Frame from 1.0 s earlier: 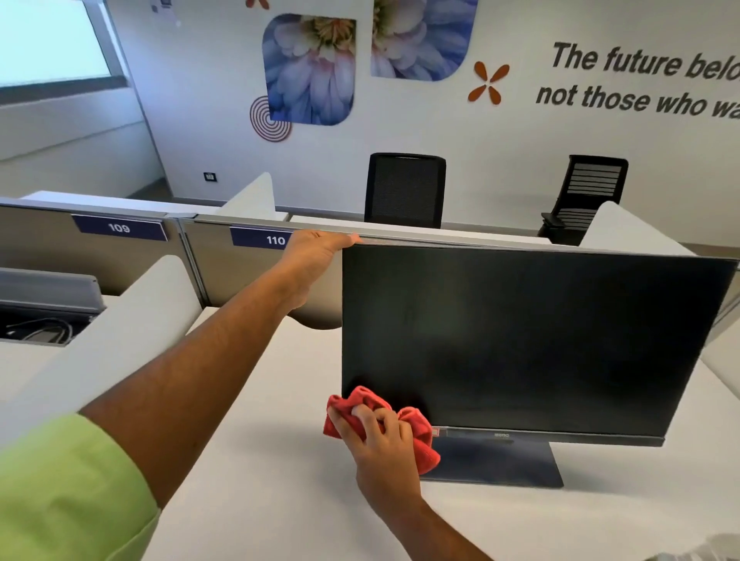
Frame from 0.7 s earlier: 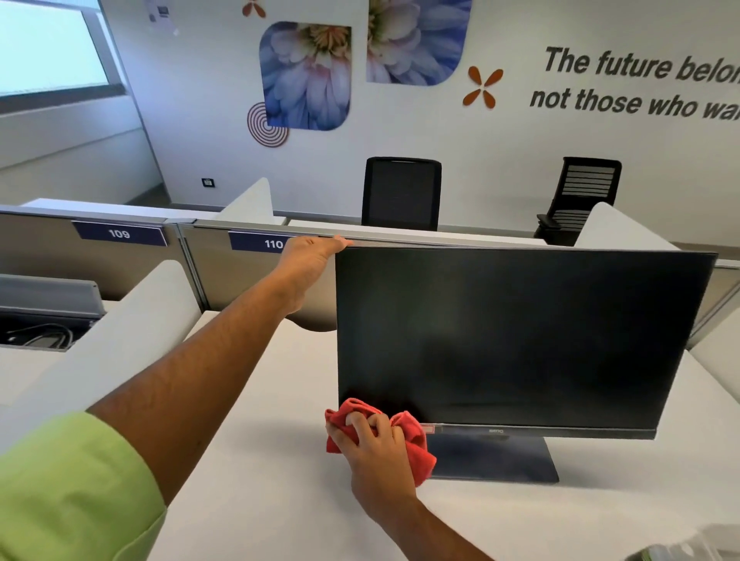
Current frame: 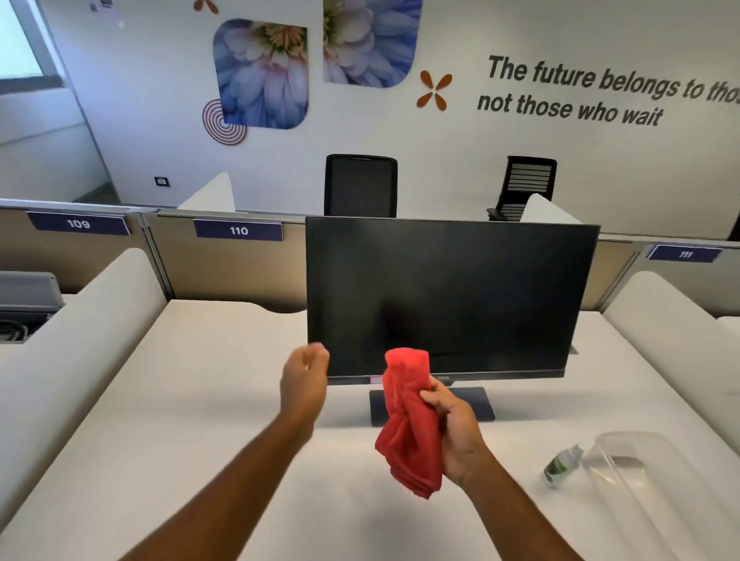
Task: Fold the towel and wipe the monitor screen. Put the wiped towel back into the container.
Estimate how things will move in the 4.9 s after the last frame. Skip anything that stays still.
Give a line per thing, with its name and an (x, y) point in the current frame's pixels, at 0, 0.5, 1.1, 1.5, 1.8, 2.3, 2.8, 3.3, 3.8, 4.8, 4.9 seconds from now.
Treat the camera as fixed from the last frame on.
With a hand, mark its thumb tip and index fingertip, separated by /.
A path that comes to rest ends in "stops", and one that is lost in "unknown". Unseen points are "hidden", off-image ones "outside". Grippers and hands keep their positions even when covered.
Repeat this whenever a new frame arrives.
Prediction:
red towel: (409, 422) (493, 480) (662, 491) outside outside outside outside (711, 507) (694, 500) outside outside
small white spray bottle: (562, 465) (562, 465) (562, 465) (562, 465) (562, 465) (562, 465) (562, 465) (562, 465) (562, 465) (571, 466) (591, 452)
left hand: (324, 349)/(326, 349) (451, 423)/(455, 440) (507, 433)/(507, 422) (574, 428)/(573, 417) (619, 429)/(591, 418) (618, 425)/(625, 423) (654, 484)/(632, 468) (674, 522)/(618, 462) (665, 522)/(612, 465) (561, 488)/(544, 469) (569, 485)/(554, 468)
right hand: (417, 398)/(406, 380) (462, 444)/(447, 420) (588, 449)/(566, 425) (618, 435)/(623, 421) (635, 479)/(613, 451) (696, 514)/(664, 466) (695, 498)/(682, 473) (644, 483)/(646, 446) (626, 487)/(626, 451) (581, 452)/(581, 449) (603, 439)/(604, 438)

